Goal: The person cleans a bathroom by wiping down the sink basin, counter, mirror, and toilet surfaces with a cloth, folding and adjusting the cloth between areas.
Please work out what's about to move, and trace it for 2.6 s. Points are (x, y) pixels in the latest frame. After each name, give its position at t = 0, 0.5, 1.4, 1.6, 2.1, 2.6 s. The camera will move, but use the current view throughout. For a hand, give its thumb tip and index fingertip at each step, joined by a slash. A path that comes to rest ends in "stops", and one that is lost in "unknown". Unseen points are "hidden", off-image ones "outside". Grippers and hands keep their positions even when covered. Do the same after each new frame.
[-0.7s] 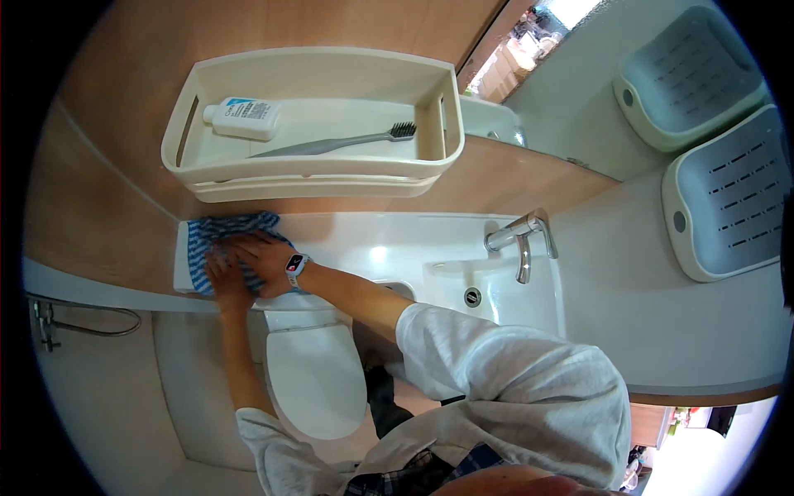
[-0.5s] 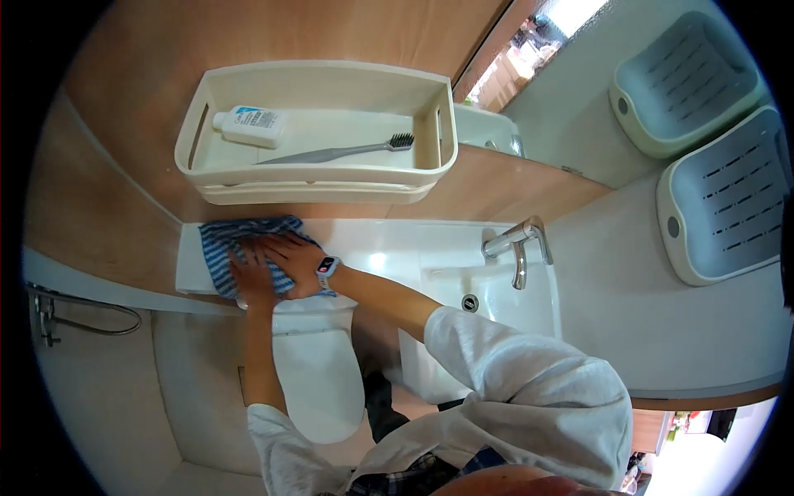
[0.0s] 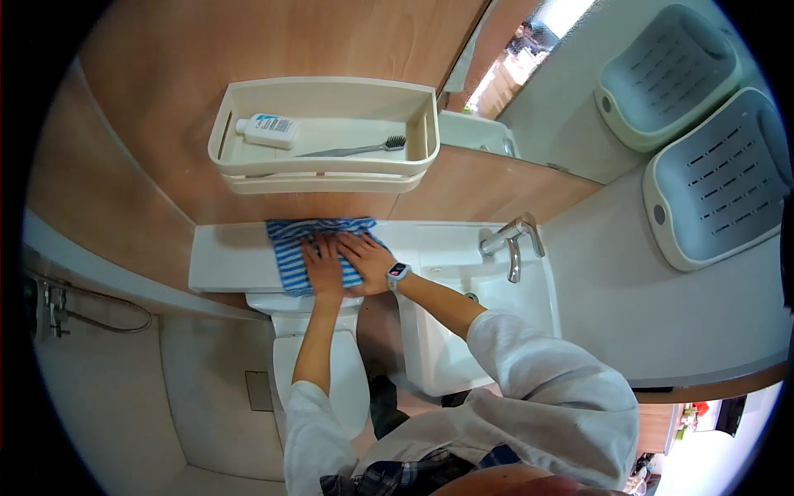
blue striped cloth: (323, 253) (406, 265) (437, 349) (458, 362) (535, 351) (489, 370)
left hand: (331, 255)/(326, 233) (421, 277)/(424, 256) (422, 384)/(433, 359) (471, 396)/(467, 362) (542, 359)/(539, 347) (484, 381)/(483, 364)
right hand: (349, 293)/(337, 243) (398, 303)/(422, 268) (456, 395)/(454, 374) (483, 378)/(479, 362) (550, 384)/(559, 363) (500, 388)/(504, 366)

